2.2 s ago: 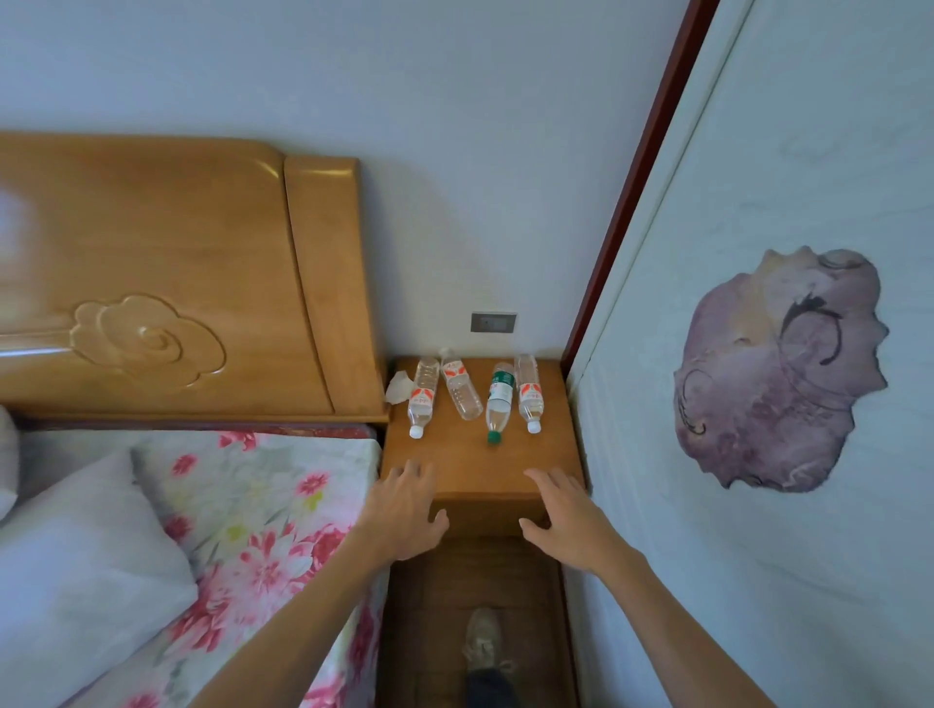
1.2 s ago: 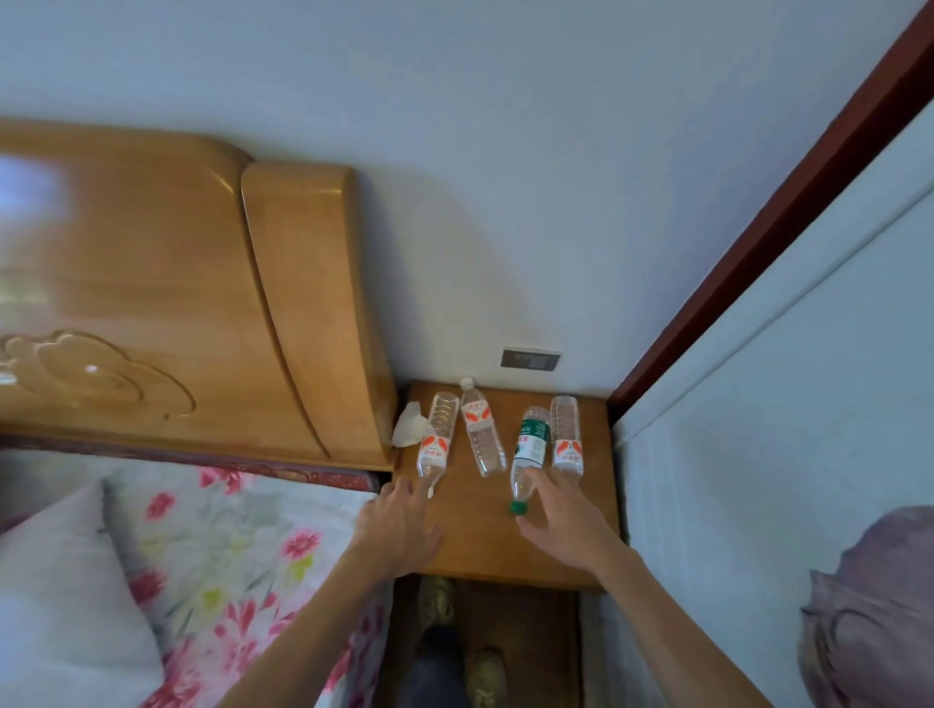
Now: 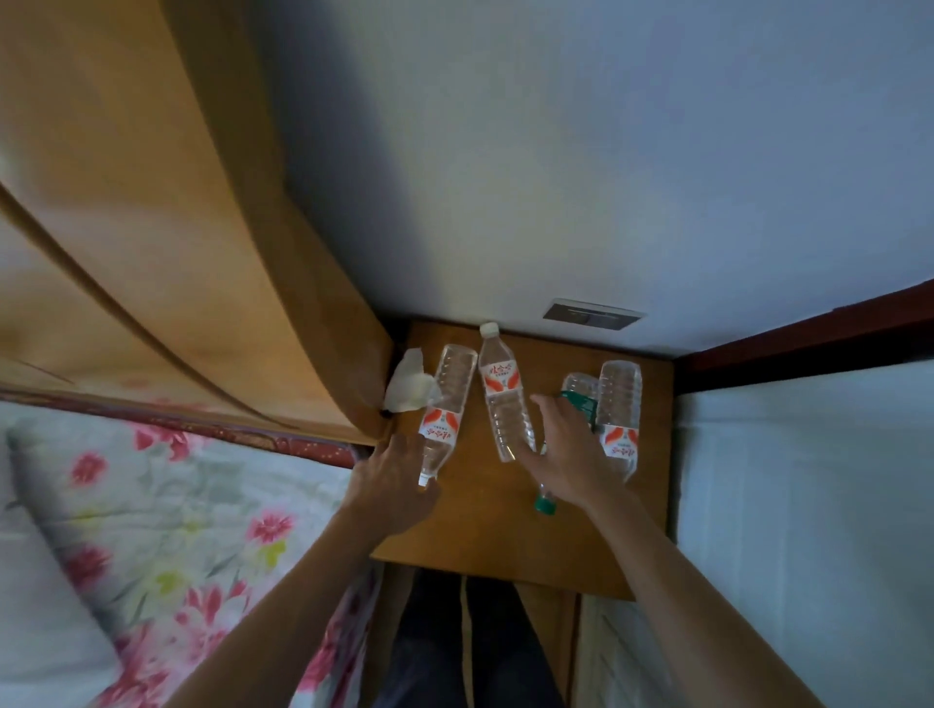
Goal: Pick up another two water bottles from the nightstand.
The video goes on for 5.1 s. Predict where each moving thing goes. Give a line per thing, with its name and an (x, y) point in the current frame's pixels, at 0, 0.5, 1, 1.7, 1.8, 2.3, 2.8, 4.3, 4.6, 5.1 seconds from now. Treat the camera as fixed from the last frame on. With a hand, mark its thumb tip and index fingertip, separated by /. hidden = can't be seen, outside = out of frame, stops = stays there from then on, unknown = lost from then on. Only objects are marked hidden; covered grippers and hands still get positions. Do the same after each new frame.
clear water bottle with red and white label: (445, 409) (445, 409) (445, 409) (445, 409) (445, 409) (446, 413) (450, 421) (504, 53) hidden hidden
clear water bottle with red and white label: (505, 394) (505, 394) (505, 394) (505, 392) (505, 394) (513, 397) (529, 402) outside hidden hidden
left hand: (437, 478)/(424, 430) (445, 440)/(428, 415) (448, 435)/(441, 386) (450, 428)/(459, 379) (442, 438)/(460, 380) (412, 449)/(455, 414) (421, 447)/(465, 422) (579, 25)/outside unknown
right hand: (509, 441)/(527, 395) (492, 405)/(514, 376) (474, 373)/(514, 357) (479, 377)/(519, 362) (478, 378)/(519, 364) (492, 393)/(530, 370) (509, 402)/(549, 369) unknown

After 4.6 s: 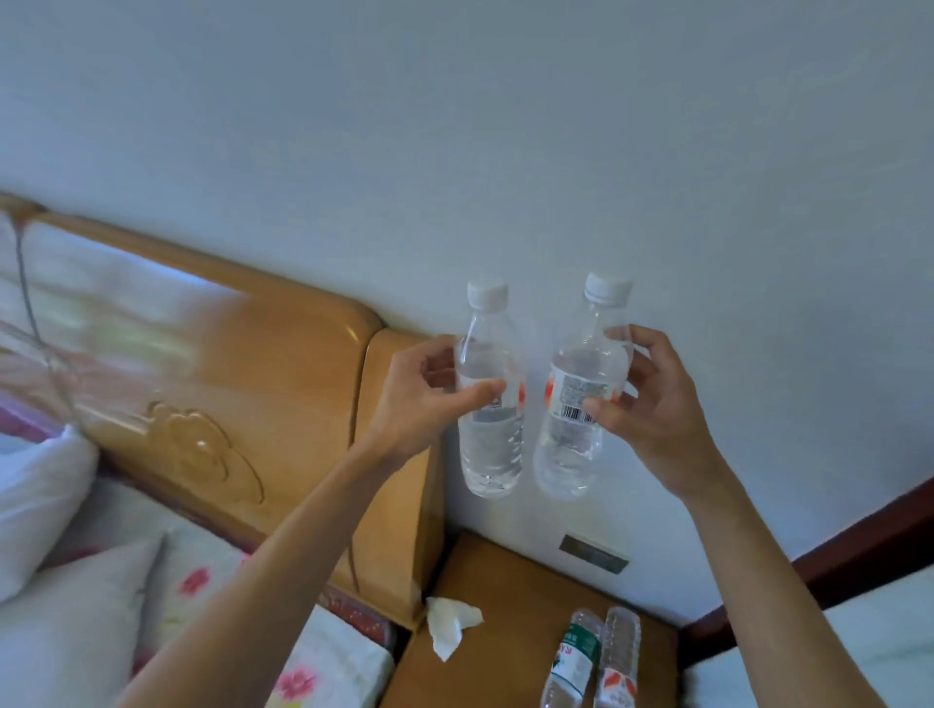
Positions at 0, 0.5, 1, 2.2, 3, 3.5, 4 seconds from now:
clear water bottle with red and white label: (490, 397) (268, 511) hidden hidden hidden hidden hidden
clear water bottle with red and white label: (582, 394) (399, 454) outside hidden hidden hidden hidden
left hand: (496, 384)/(489, 356) (282, 478)/(255, 434) unknown
right hand: (585, 406)/(604, 340) (393, 461)/(392, 366) outside unknown

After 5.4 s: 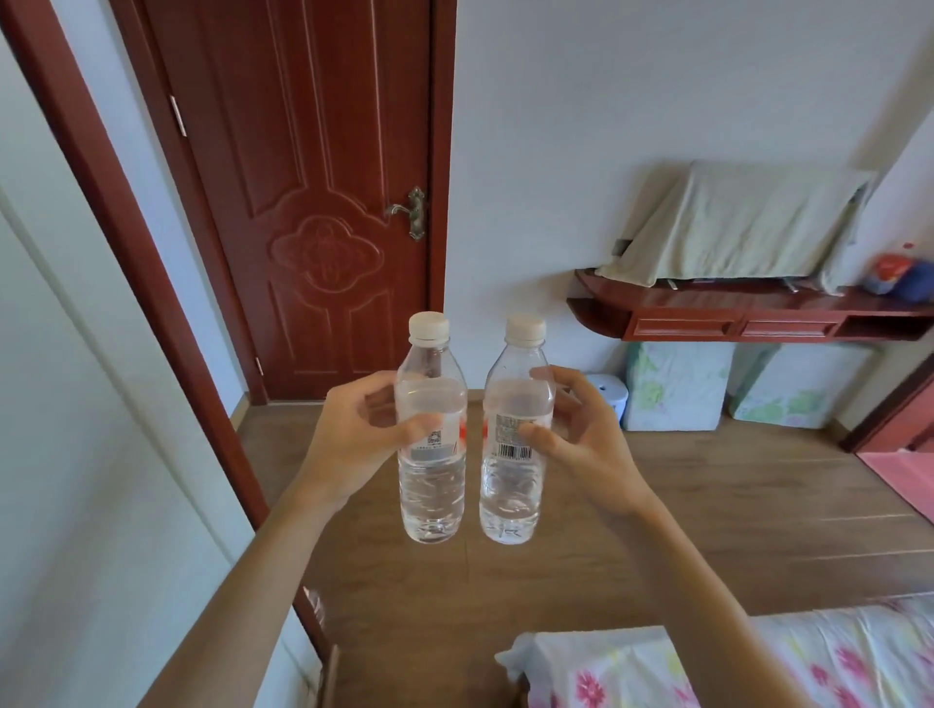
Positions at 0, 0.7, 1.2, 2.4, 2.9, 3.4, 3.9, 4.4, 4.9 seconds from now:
clear water bottle with red and white label: (432, 434) (387, 335) (383, 273) (333, 197) (307, 185) (281, 185) (200, 208) (118, 224) (62, 260)
clear water bottle with red and white label: (517, 434) (458, 333) (430, 271) (366, 201) (334, 184) (299, 180) (218, 200) (129, 212) (49, 235)
left hand: (441, 420)/(435, 380) (395, 323)/(390, 304) (388, 268)/(383, 251) (340, 195)/(331, 182) (307, 181)/(297, 170) (280, 180)/(264, 172) (198, 209)/(181, 195) (118, 216)/(88, 217) (59, 250)/(32, 263)
right hand: (519, 425)/(532, 374) (456, 317)/(470, 296) (430, 259)/(438, 245) (365, 195)/(369, 182) (334, 179)/(332, 170) (299, 178)/(289, 166) (220, 202)/(203, 183) (131, 213)/(105, 196) (55, 229)/(7, 230)

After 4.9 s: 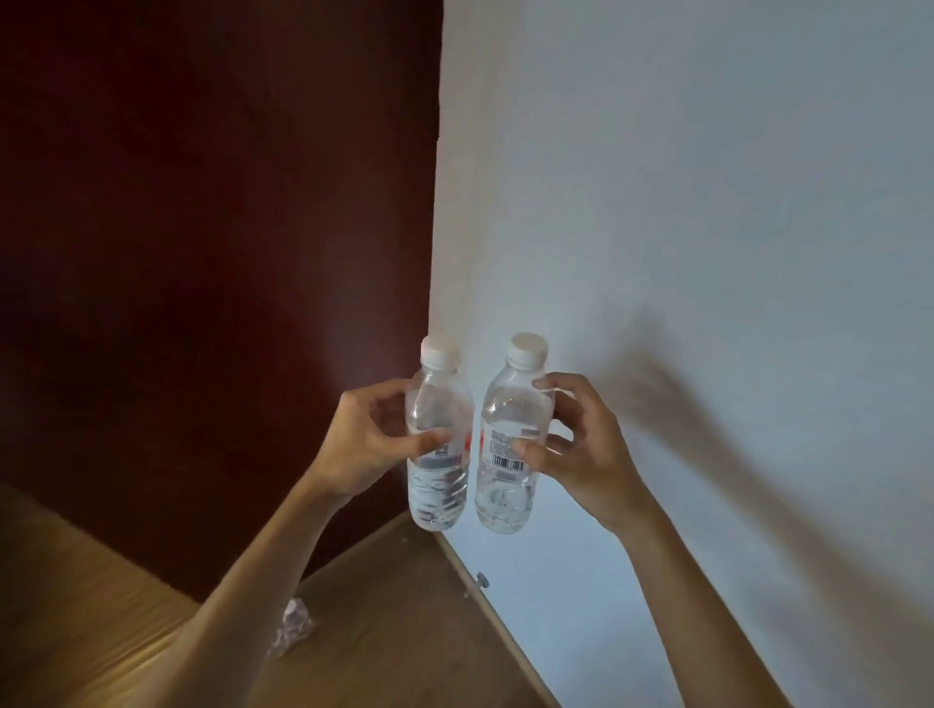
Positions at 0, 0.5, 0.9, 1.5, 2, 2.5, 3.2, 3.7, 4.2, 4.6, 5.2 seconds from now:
clear water bottle with red and white label: (439, 438) (330, 487) (279, 509) (267, 528) (303, 555) (326, 601) stops
clear water bottle with red and white label: (512, 438) (395, 453) (346, 475) (321, 487) (346, 521) (361, 564) (351, 573) (351, 576) (346, 581) stops
left hand: (450, 435)/(437, 399) (343, 488)/(309, 456) (293, 518)/(264, 480) (280, 529)/(254, 507) (318, 557)/(293, 539) (340, 604)/(316, 591) (340, 606)/(326, 589) (340, 600)/(327, 585) (339, 606)/(324, 590) (335, 610)/(323, 590) (331, 603)/(318, 583)
right hand: (514, 444)/(533, 389) (396, 463)/(396, 409) (352, 484)/(345, 437) (322, 495)/(322, 454) (345, 533)/(343, 497) (364, 579)/(355, 546) (357, 586)/(345, 563) (361, 584)/(346, 567) (356, 589)/(341, 573) (355, 590)/(341, 574) (351, 597)/(340, 579)

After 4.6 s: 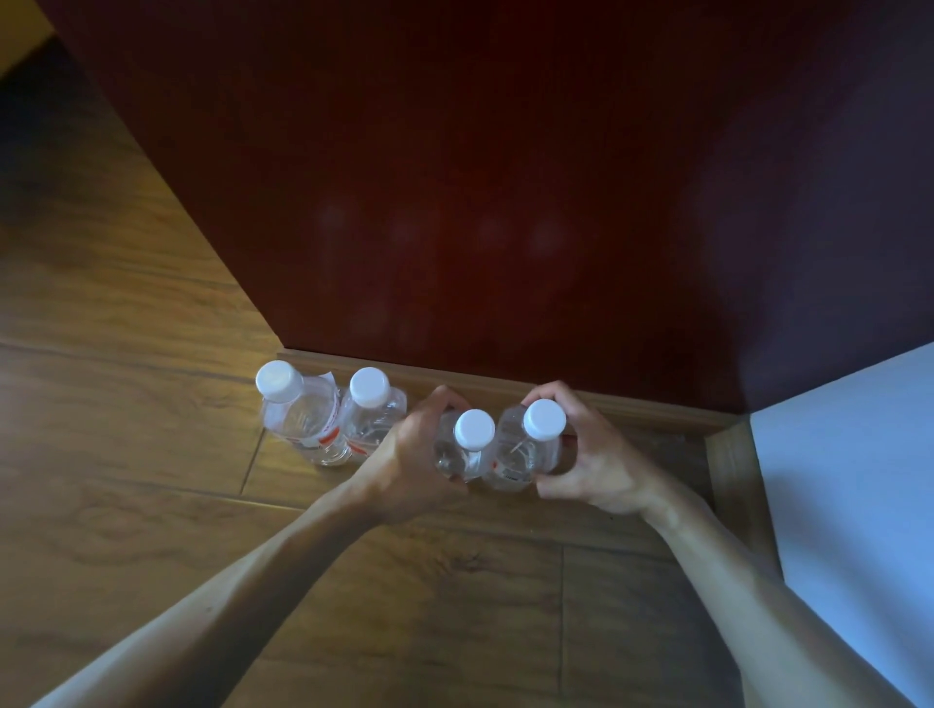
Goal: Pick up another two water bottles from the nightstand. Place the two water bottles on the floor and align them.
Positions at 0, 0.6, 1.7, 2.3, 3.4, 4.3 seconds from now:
clear water bottle with red and white label: (463, 445) (458, 434) (443, 439) stops
left hand: (464, 481)/(466, 417) (465, 461)/(465, 391) unknown
right hand: (533, 483)/(526, 417) (516, 490)/(516, 425) outside/(770, 463) unknown

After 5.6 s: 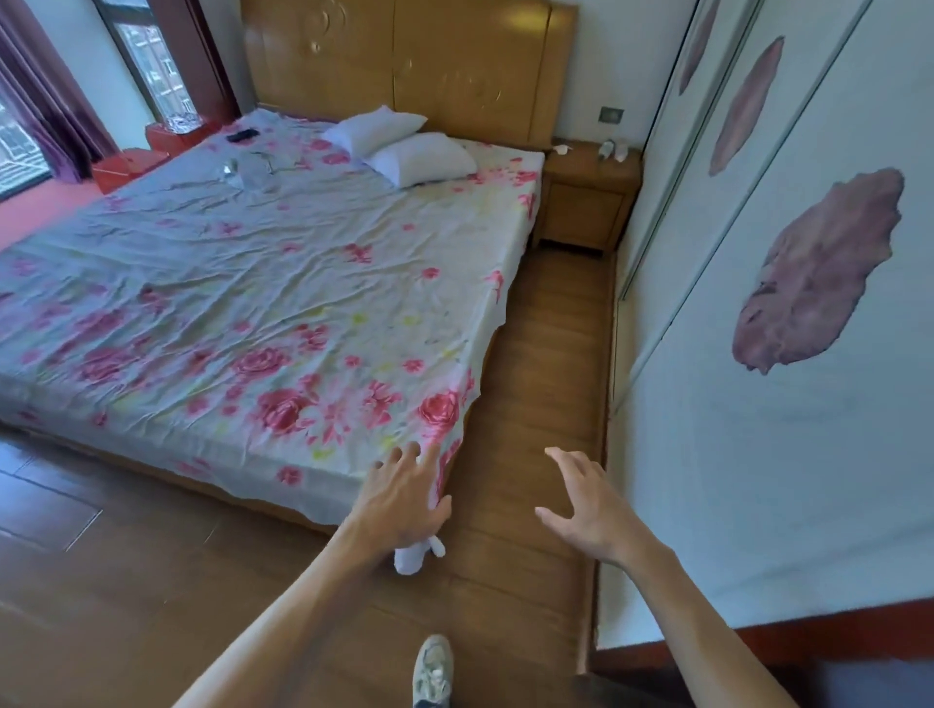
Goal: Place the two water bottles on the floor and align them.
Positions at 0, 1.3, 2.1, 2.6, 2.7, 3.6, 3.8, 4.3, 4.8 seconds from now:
left hand: (455, 489)/(439, 434) (545, 293)/(533, 265) (545, 225)/(539, 209) (553, 200)/(547, 186) (560, 192)/(554, 179) (590, 147)/(584, 136) (591, 137)/(585, 126) (590, 121)/(585, 113) (596, 107)/(591, 102)
right hand: (533, 503)/(547, 443) (590, 310)/(604, 281) (593, 223)/(609, 204) (595, 199)/(609, 181) (600, 192)/(613, 175) (622, 156)/(631, 143) (623, 145)/(631, 133) (621, 126)/(630, 116) (625, 109)/(632, 102)

